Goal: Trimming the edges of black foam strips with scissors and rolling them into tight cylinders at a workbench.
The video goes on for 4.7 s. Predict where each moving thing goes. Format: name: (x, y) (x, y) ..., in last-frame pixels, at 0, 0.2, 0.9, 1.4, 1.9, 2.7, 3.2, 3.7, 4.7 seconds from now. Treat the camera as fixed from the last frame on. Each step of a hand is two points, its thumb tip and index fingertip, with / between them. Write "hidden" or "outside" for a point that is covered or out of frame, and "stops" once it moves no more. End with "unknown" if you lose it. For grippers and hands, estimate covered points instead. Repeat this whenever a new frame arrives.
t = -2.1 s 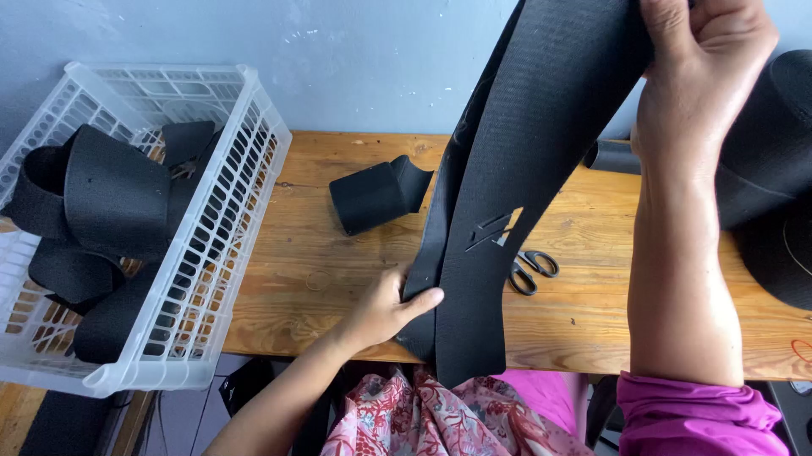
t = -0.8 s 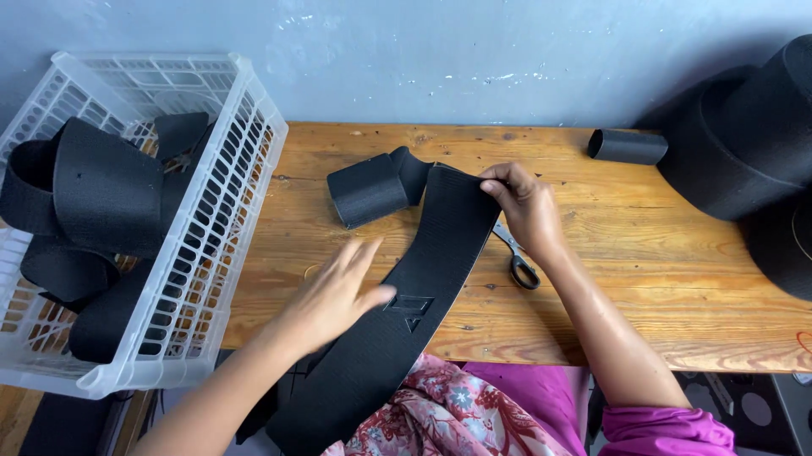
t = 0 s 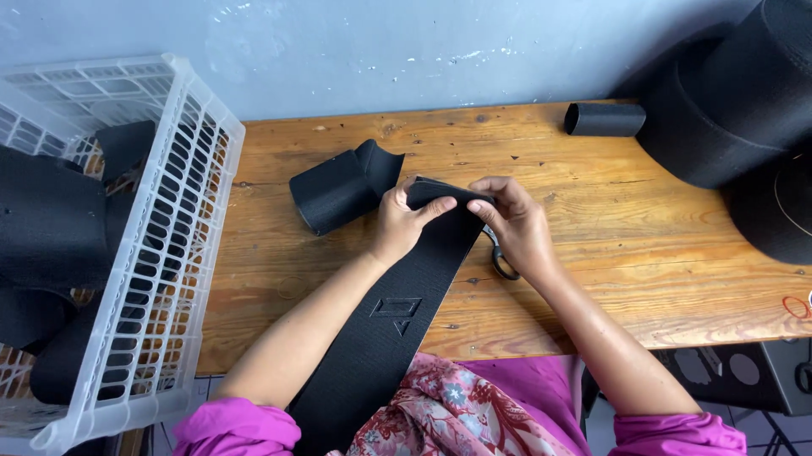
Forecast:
long black foam strips with cutout: (393, 310) (394, 310) (384, 311) (394, 287) (401, 251) (430, 269) (470, 185) (584, 244) (447, 216)
left hand: (457, 199)/(443, 198) (455, 195)/(438, 194) (377, 397)/(403, 335) (441, 155)/(438, 160) (420, 121)/(403, 128) (435, 151)/(436, 130) (440, 271)/(449, 225) (450, 153)/(481, 152) (413, 148)/(436, 144)
right hand: (471, 203)/(474, 185) (475, 210)/(475, 203) (477, 209)/(488, 223) (496, 175)/(495, 171) (413, 217)/(446, 167) (452, 177)/(458, 162) (546, 67)/(544, 58) unknown

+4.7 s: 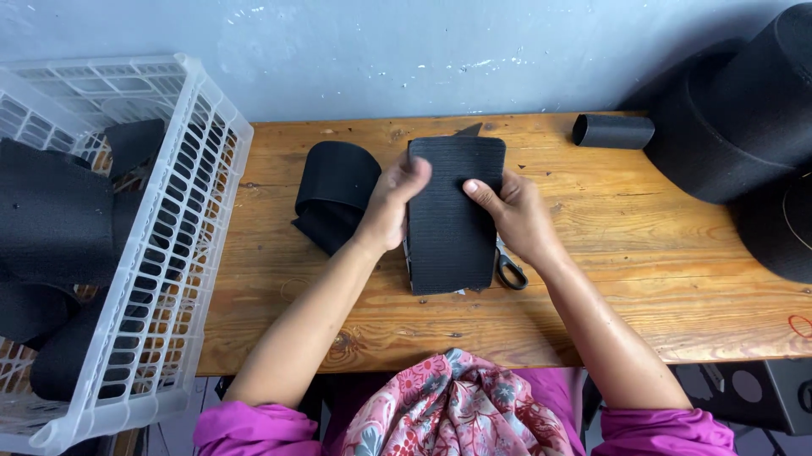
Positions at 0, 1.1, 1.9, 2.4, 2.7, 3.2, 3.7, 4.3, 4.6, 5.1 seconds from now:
long black foam strips with cutout: (453, 222) (599, 229) (403, 316) (406, 295) (397, 299) stops
left hand: (421, 153)/(443, 150) (435, 231)/(422, 208) (386, 289)/(374, 231) (463, 183)/(452, 174) (459, 187)/(451, 178) (432, 184)/(439, 185) (432, 184)/(437, 188) (431, 181)/(437, 186) (431, 183)/(433, 191) (445, 189)/(444, 198)
right hand: (461, 183)/(467, 190) outside (487, 223)/(491, 235) (470, 206)/(478, 214) (482, 200)/(477, 197) (478, 205)/(474, 199) (481, 202)/(475, 197) (483, 200)/(473, 198) (482, 201)/(476, 199) (495, 190)/(489, 192)

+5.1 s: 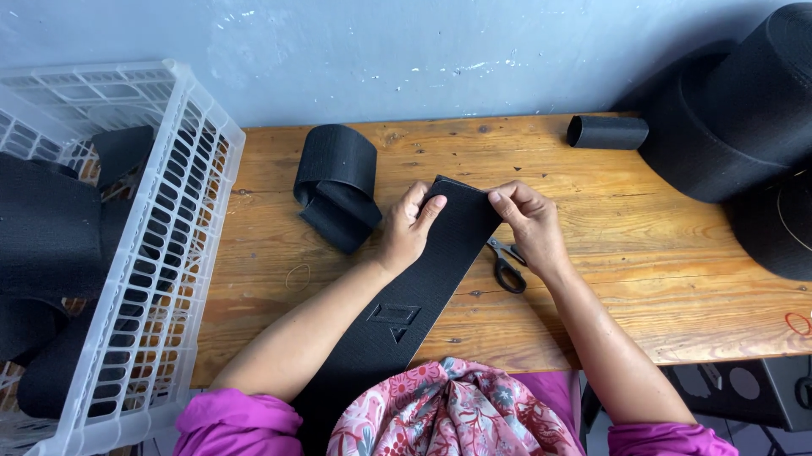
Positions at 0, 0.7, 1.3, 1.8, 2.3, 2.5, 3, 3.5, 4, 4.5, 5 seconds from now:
left hand: (442, 193)/(442, 202) (444, 196)/(445, 202) (437, 192)/(444, 187) (436, 192)/(444, 190) (454, 189)/(451, 184) (453, 189)/(448, 187) (466, 197)/(465, 182) (454, 182)/(455, 173) (461, 182)/(458, 170) (473, 182)/(475, 177) (470, 183)/(475, 179)
right hand: (493, 193)/(487, 195) (480, 194)/(478, 185) (472, 191)/(470, 186) (475, 192)/(473, 187) (467, 193)/(467, 189) (467, 193)/(467, 189) (463, 194)/(462, 190) (474, 202)/(480, 206) (478, 201)/(483, 207) (488, 208)/(491, 213) (485, 209)/(490, 215)

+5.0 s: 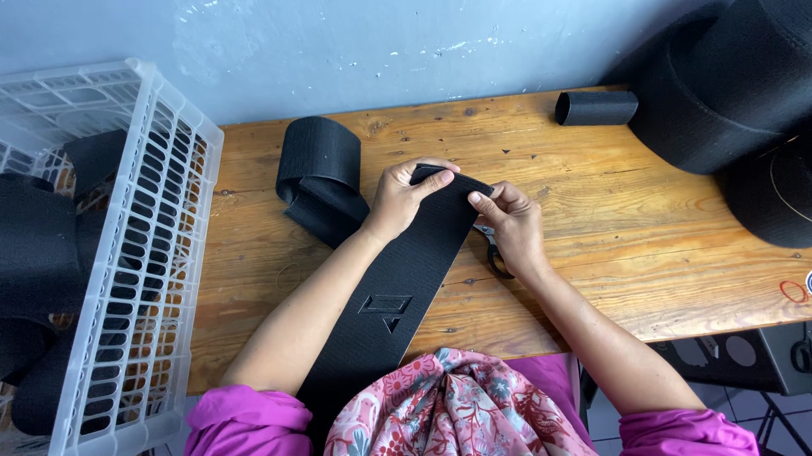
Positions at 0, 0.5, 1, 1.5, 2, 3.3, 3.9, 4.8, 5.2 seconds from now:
left hand: (452, 171)/(457, 167) (451, 173)/(452, 164) (454, 172)/(455, 165) (456, 172)/(454, 157) (447, 166)/(444, 160) (476, 183)/(473, 184) (470, 179)/(478, 174) (437, 168)/(433, 150) (437, 165)/(433, 152)
right hand: (471, 196)/(477, 202) (470, 197)/(474, 202) (467, 199)/(471, 203) (465, 195)/(462, 163) (460, 186)/(467, 162) (463, 187)/(473, 188) (464, 190)/(472, 190) (473, 191)/(482, 194) (471, 190)/(482, 185)

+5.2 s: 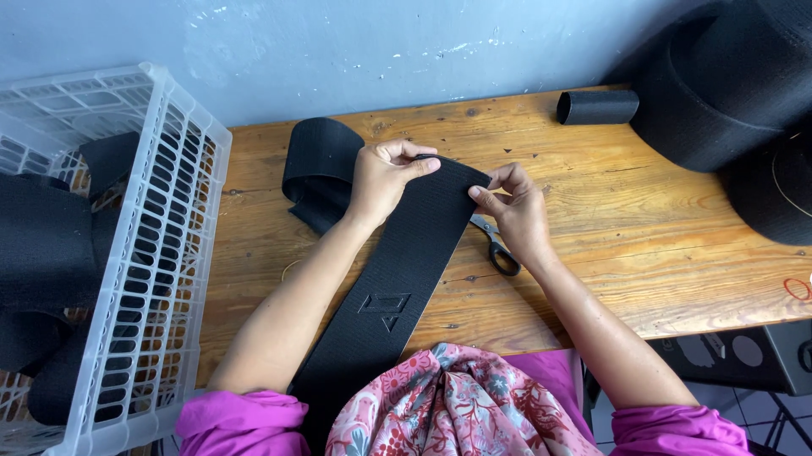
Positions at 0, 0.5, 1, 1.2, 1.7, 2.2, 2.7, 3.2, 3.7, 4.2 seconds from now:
black-handled scissors: (495, 241) (495, 241) (495, 241) (495, 241) (495, 241) (495, 241) (495, 241) (495, 241) (513, 233) (532, 217)
left hand: (440, 163)/(436, 150) (439, 159)/(435, 148) (438, 161)/(449, 150) (452, 168)/(453, 165) (470, 178)/(477, 169) (476, 178)/(481, 173) (478, 174)/(480, 172) stops
right hand: (473, 187)/(484, 182) (472, 188)/(479, 170) (469, 184)/(474, 180) (468, 183)/(474, 180) (471, 183)/(483, 178) (472, 183)/(487, 175) (473, 185)/(496, 169) (487, 209)/(503, 188) (526, 258)/(541, 242) (514, 245)/(515, 235)

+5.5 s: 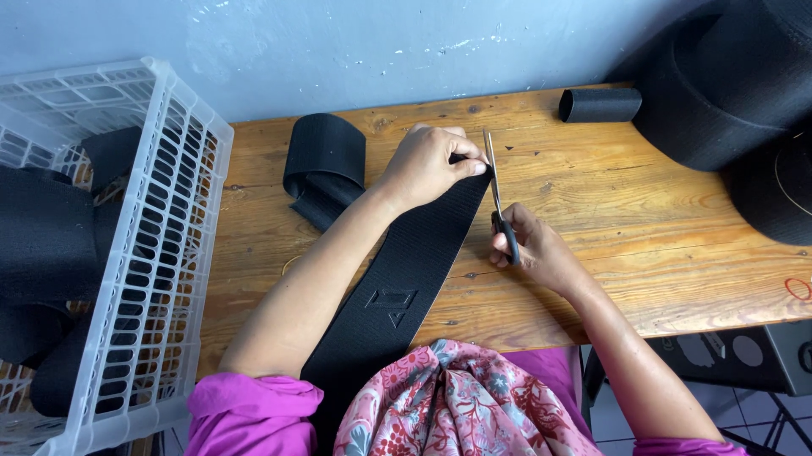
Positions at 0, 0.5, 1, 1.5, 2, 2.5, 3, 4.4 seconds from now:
right hand: (489, 241)/(497, 235) (485, 239)/(501, 230) (483, 239)/(510, 228) (488, 243)/(515, 231) (496, 242)/(499, 236) (495, 235)/(502, 230) (491, 238)/(508, 234) (491, 242)/(517, 226)

